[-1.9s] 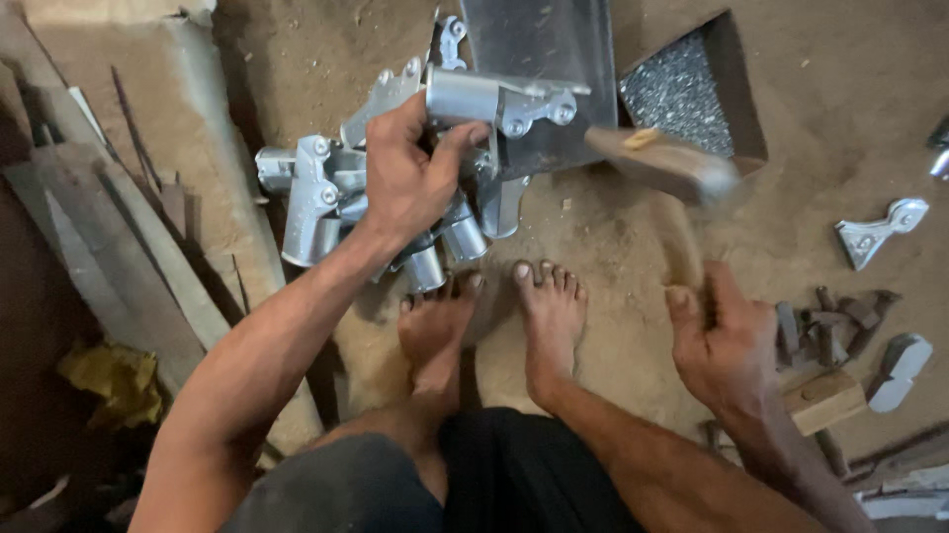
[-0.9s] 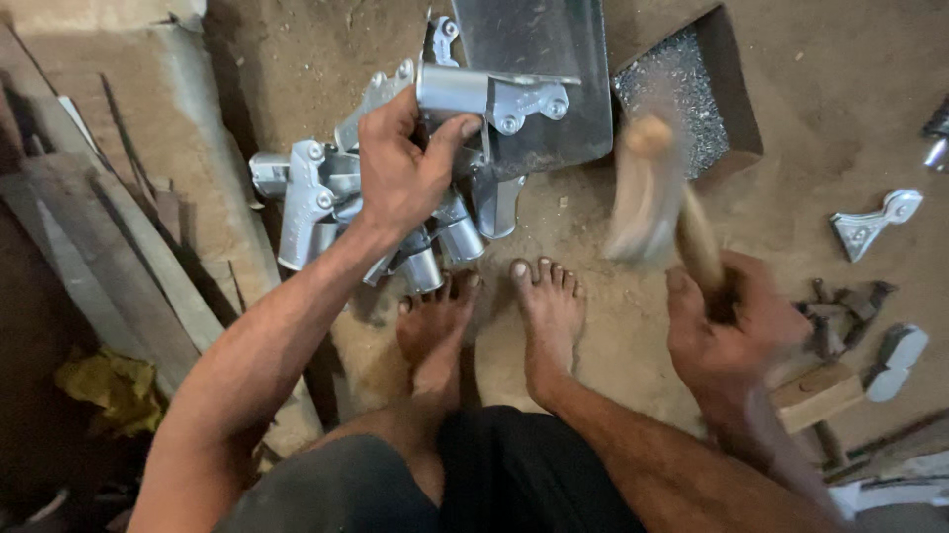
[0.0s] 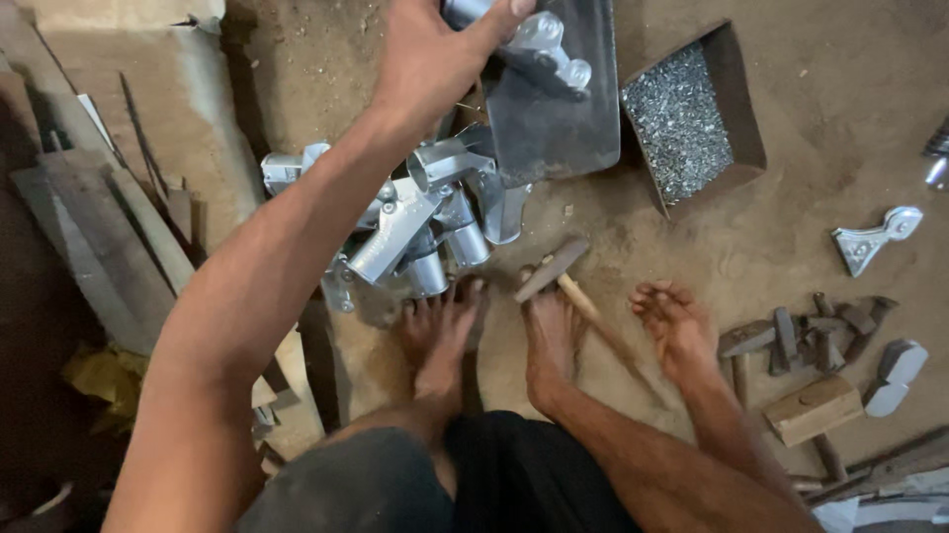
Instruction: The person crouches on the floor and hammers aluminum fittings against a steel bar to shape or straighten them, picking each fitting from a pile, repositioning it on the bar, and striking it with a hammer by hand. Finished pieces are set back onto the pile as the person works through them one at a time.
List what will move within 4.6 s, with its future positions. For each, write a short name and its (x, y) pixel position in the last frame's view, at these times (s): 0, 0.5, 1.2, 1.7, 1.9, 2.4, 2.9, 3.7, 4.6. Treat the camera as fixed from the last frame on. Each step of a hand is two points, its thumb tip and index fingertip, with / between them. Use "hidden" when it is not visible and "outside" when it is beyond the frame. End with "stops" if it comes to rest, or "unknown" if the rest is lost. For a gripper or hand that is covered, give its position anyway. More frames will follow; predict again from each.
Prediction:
wooden-handled hammer: (581, 303) (581, 303) (619, 273) (642, 233) (604, 194) (644, 232) (588, 187) (586, 291) (586, 291)
aluminum tube fitting with bracket: (519, 33) (463, 57) (487, 79) (489, 75) (488, 77) (489, 76) (487, 70) (477, 101) (478, 98)
left hand: (513, 10)/(495, 9) (464, 11)/(447, 5) (494, 43)/(472, 59) (497, 41)/(473, 49) (496, 40)/(476, 48) (497, 40)/(473, 50) (495, 42)/(477, 28) (485, 69)/(465, 75) (495, 69)/(484, 53)
right hand: (654, 289)/(649, 281) (525, 148)/(540, 127) (635, 332)/(652, 302) (643, 277)/(648, 268) (636, 271)/(644, 279) (657, 280)/(671, 273) (607, 258)/(625, 261) (690, 170)/(695, 158) (592, 153)/(589, 134)

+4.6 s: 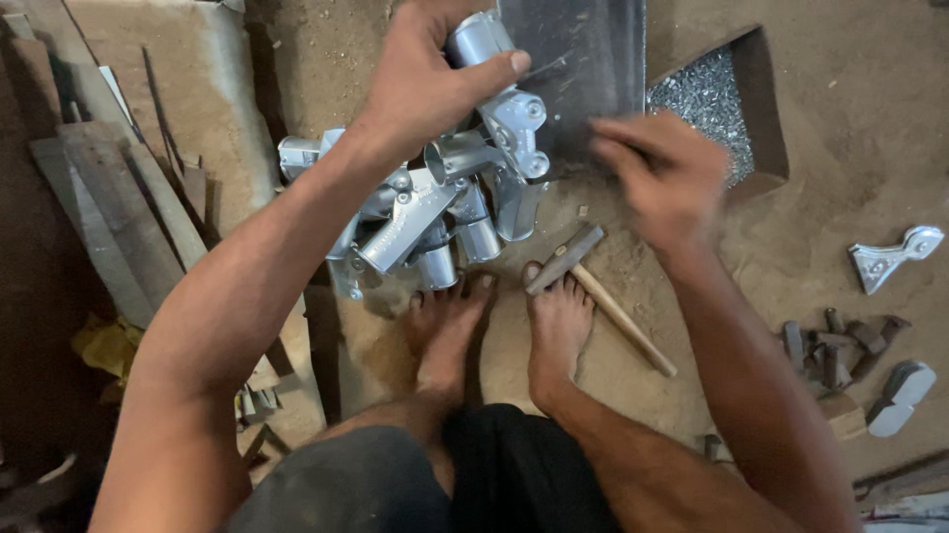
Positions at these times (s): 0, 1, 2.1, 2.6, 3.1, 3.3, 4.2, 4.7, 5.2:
wooden-handled hammer: (593, 292) (670, 212) (767, 254) (618, 313) (618, 313) (618, 313) (618, 313) (618, 313) (635, 295)
aluminum tube fitting with bracket: (501, 92) (533, 99) (528, 68) hidden hidden hidden hidden hidden hidden
aluminum tube fitting with bracket: (371, 117) (371, 117) (371, 117) (371, 117) (371, 117) (371, 117) (552, 29) (564, 17) (566, 66)
left hand: (521, 63)/(510, 46) (554, 71)/(518, 66) (548, 34)/(519, 27) unknown
right hand: (613, 154)/(611, 134) (658, 263)/(671, 260) (638, 232)/(656, 235) (655, 308)/(648, 305) (646, 286)/(647, 280) (644, 290)/(646, 280) (600, 189)/(609, 174) (610, 259)/(630, 250) (644, 346)/(656, 338)

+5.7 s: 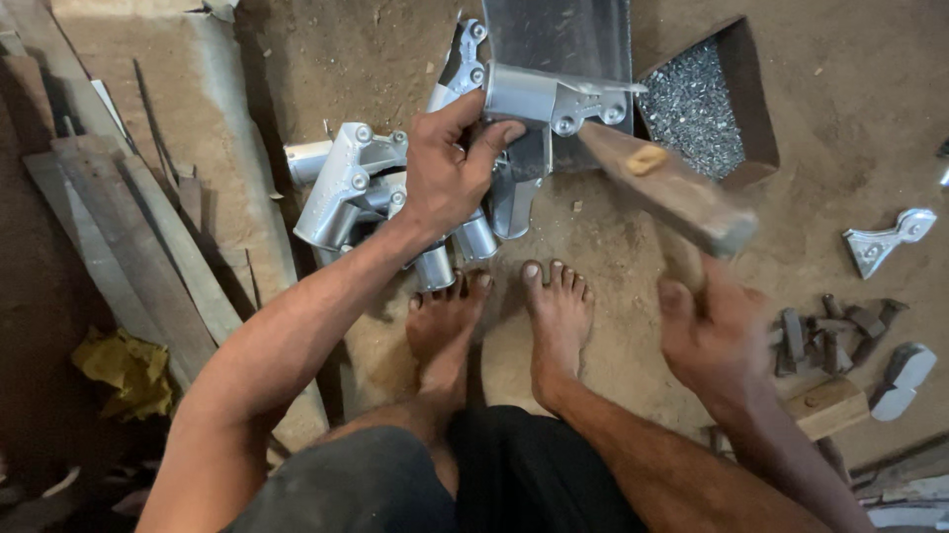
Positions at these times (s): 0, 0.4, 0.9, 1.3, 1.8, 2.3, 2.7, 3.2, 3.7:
wooden-handled hammer: (675, 222) (640, 202) (744, 241) (627, 250) (610, 302) (610, 302) (604, 302) (678, 203) (651, 171)
aluminum tube fitting with bracket: (555, 101) (551, 101) (539, 78) (538, 79) (525, 73) (506, 57) (515, 88) (522, 94) (522, 92)
left hand: (513, 126)/(512, 114) (511, 126)/(512, 113) (497, 100)/(486, 106) (496, 105)/(487, 108) (502, 96)/(504, 87) (478, 75)/(479, 75) (492, 106)/(490, 102) (493, 118)/(499, 99) (496, 114)/(495, 96)
right hand: (662, 269)/(666, 268) (652, 267)/(664, 262) (677, 295)/(667, 271) (630, 286)/(646, 284) (658, 272)/(661, 271) (591, 134)/(611, 118) (605, 329)/(624, 313) (672, 277)/(683, 283) (670, 254)/(681, 263)

